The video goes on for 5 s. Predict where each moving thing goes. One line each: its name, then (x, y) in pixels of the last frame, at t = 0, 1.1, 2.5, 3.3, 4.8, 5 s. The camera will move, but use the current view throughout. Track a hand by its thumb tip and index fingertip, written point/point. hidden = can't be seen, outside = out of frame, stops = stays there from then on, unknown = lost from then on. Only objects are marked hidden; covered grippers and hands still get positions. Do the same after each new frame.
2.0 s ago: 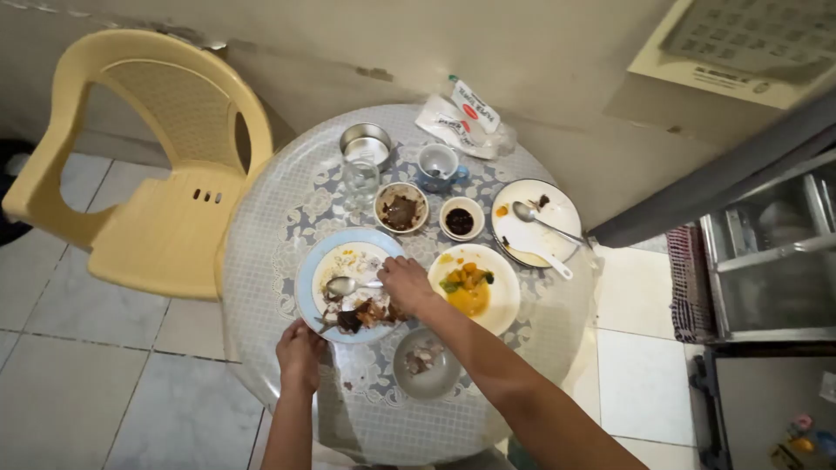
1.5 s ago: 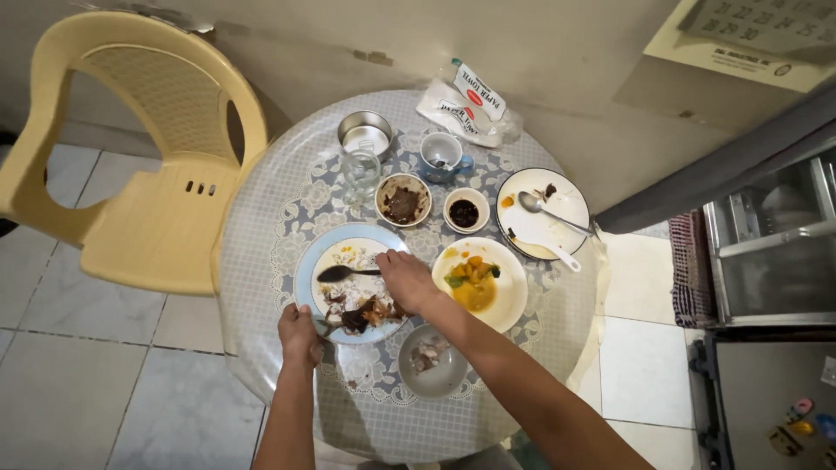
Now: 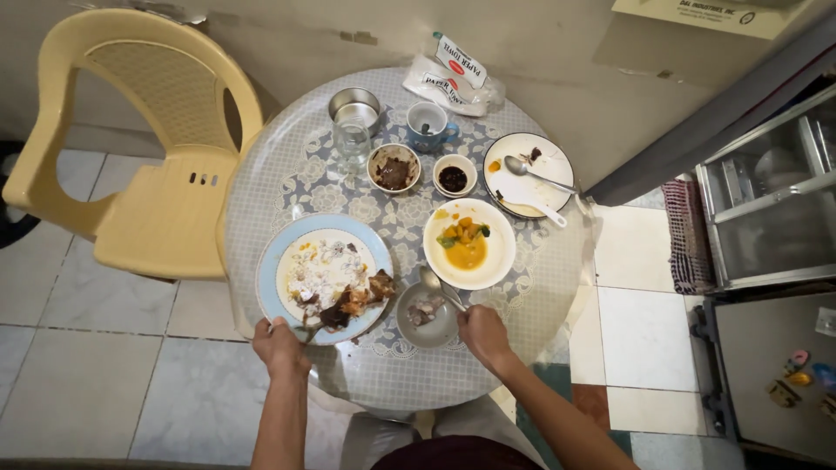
blue-rimmed floral plate: (325, 277) (310, 253) (316, 228) (331, 229) (326, 224) (332, 225)
metal spoon: (441, 289) (394, 245) (397, 254) (367, 255) hidden (372, 185)
grey bowl: (427, 315) (387, 288) (377, 297) stops
left hand: (280, 318)/(278, 311) (261, 297)/(261, 287) (262, 259)/(263, 254) (275, 255)/(277, 253) (269, 255)/(270, 250) (273, 253)/(273, 248)
right hand: (459, 314)/(466, 325) (412, 270)/(416, 268) (432, 262)/(419, 254) (405, 261)/(383, 248) (409, 255)/(391, 245) (405, 226)/(390, 200)

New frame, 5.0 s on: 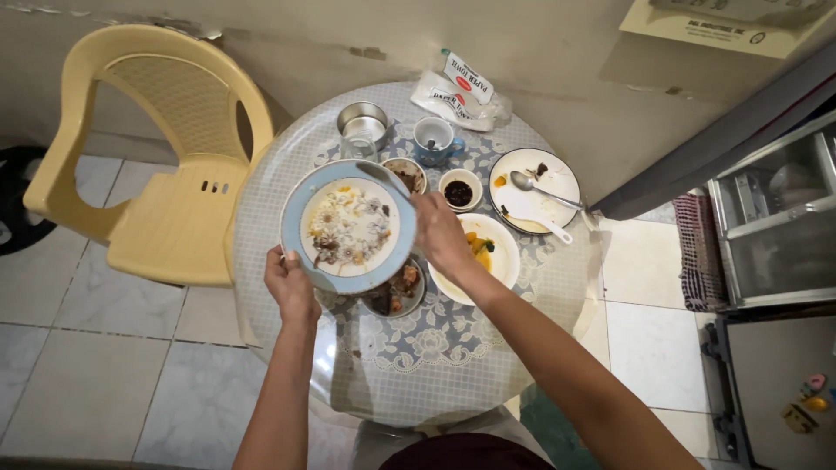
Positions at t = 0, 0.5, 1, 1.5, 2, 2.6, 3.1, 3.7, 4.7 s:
metal spoon: (389, 185) (348, 207) (365, 201) (382, 194) (383, 213) (376, 251) (382, 234) (372, 251) (404, 207)
left hand: (291, 251)/(292, 246) (300, 245)/(303, 237) (297, 244)/(301, 238) (297, 245)/(300, 238) (299, 245)/(302, 237) (299, 244)/(302, 235) (298, 245)/(299, 235) (301, 241)/(305, 233) (284, 248)/(288, 239)
right hand: (420, 226)/(407, 201) (403, 221)/(378, 213) (426, 226)/(409, 212) (419, 220)/(404, 209) (424, 232)/(401, 220) (424, 251)/(401, 242) (438, 242)/(414, 228) (412, 248)/(394, 243) (455, 228)/(438, 213)

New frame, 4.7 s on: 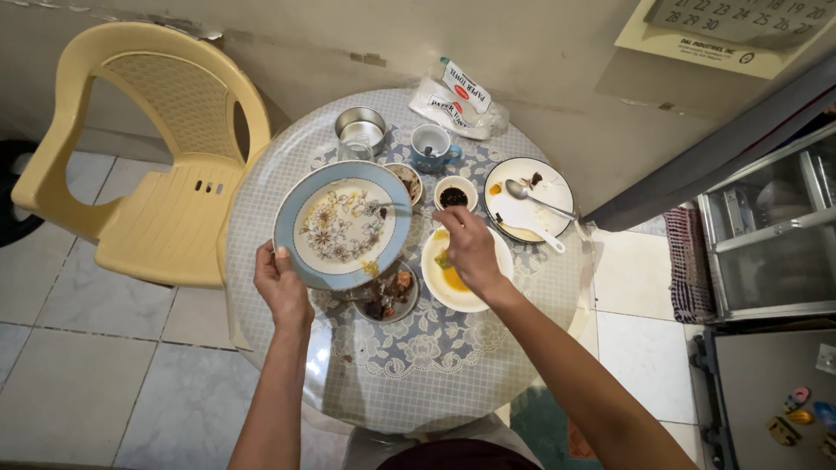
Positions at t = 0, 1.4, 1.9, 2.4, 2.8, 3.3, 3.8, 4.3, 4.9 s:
blue-rimmed floral plate: (342, 225) (346, 218) (346, 218) (327, 225) (317, 233) (325, 223) (318, 228) (301, 240) (317, 234)
metal spoon: (402, 209) (407, 259) (405, 262) (416, 261) (417, 262) (412, 266) (413, 261) (396, 252) (391, 253)
left hand: (281, 247)/(285, 238) (284, 241)/(289, 232) (284, 243)/(289, 235) (273, 259)/(275, 252) (261, 267)/(261, 259) (268, 258)/(268, 247) (272, 269)/(269, 260) (267, 281)/(266, 274) (295, 276)/(295, 273)
right hand: (452, 232)/(436, 216) (443, 258)/(420, 249) (434, 269)/(414, 265) (447, 267)/(437, 265) (451, 269)/(443, 266) (444, 279)/(423, 269) (445, 269)/(434, 264) (422, 270)/(416, 260) (414, 271)/(409, 261)

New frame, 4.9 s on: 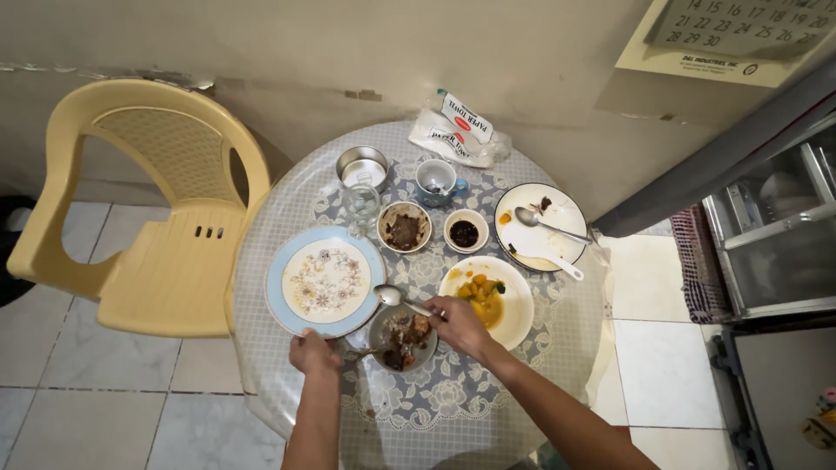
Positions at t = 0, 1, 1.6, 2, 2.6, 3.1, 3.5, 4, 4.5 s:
metal spoon: (405, 302) (478, 295) (491, 292) (475, 266) (413, 314) (397, 284) (398, 284) (418, 298) (425, 293)
wide white bowl: (486, 302) (486, 302) (488, 305) (469, 302) (405, 314) (398, 318) (397, 320) (384, 317) (382, 317)
left hand: (307, 328)/(306, 324) (450, 338)/(434, 327) (456, 323)/(451, 313) (432, 321)/(430, 309) (367, 335)/(360, 316) (358, 337)/(352, 317) (356, 340)/(349, 318) (347, 341)/(337, 320) (344, 341)/(331, 318)
right hand: (431, 318)/(424, 308) (502, 314)/(500, 304) (517, 312)/(515, 305) (510, 288)/(505, 278) (452, 316)/(442, 308) (446, 286)/(426, 281) (445, 287)/(426, 284) (465, 299)/(445, 296) (467, 299)/(449, 291)

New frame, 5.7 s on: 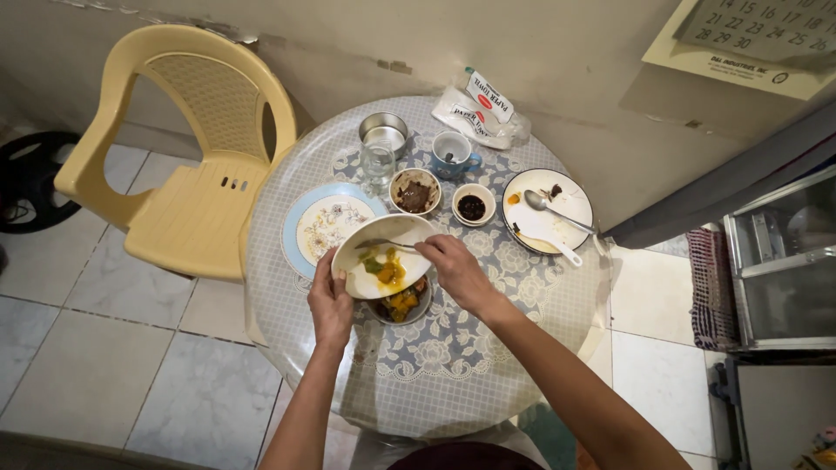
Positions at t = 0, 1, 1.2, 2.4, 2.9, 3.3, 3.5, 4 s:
metal spoon: (389, 244) (406, 253) (406, 254) (403, 258) (413, 256) (413, 264) (425, 276) (424, 286)
wide white bowl: (384, 257) (385, 254) (384, 252) (395, 247) (390, 249) (389, 248) (385, 243) (374, 237)
left hand: (341, 273)/(337, 249) (340, 268)/(340, 243) (338, 267)/(336, 242) (349, 264)/(347, 240) (345, 265)/(343, 240) (344, 265)/(342, 239) (340, 263)/(337, 238) (335, 262)/(324, 238)
right hand: (440, 259)/(418, 246) (449, 261)/(428, 255) (448, 262)/(429, 256) (452, 270)/(430, 261) (460, 267)/(440, 258) (459, 272)/(439, 263) (463, 285)/(438, 275) (457, 289)/(437, 284)

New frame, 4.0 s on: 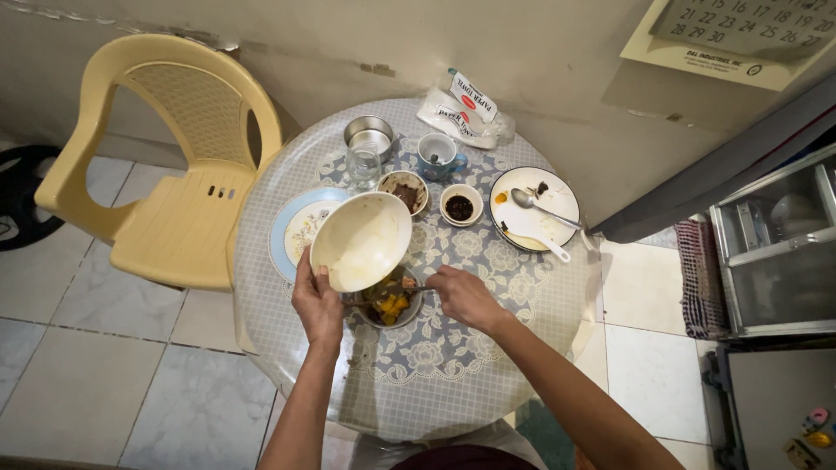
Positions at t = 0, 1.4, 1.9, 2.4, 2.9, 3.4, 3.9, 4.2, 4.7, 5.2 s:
metal spoon: (413, 289) (446, 260) (478, 275) (478, 275) (489, 280) (489, 280) (489, 280) (489, 280) (489, 280) hidden
wide white bowl: (361, 242) (434, 262) (465, 276) stops
black-rimmed white plate: (534, 209) (534, 209) (534, 209) (534, 209) (534, 209) (526, 206) (522, 208) (528, 206) (524, 200) (459, 216)
white plastic rice paddle: (533, 230) (533, 230) (533, 230) (533, 230) (533, 230) (523, 224) (520, 222) (524, 224) (515, 220) (460, 247)
metal spoon: (541, 209) (541, 209) (541, 209) (541, 209) (541, 209) (541, 209) (541, 209) (541, 209) (529, 198) (466, 210)
left hand: (322, 268)/(310, 244) (396, 268)/(396, 255) (429, 275)/(427, 265) (434, 268)/(425, 260) (468, 237)/(466, 217) (486, 223)/(480, 215) (485, 222)/(475, 212) (492, 222)/(484, 215) (481, 220)/(481, 211) (419, 247)/(416, 235)
right hand: (446, 290)/(426, 286) (475, 277)/(467, 266) (502, 290)/(495, 282) (500, 292)/(492, 282) (522, 268)/(520, 260) (540, 250)/(538, 240) (546, 256)/(542, 245) (548, 260)/(544, 247) (554, 249)/(545, 228) (511, 269)/(497, 251)

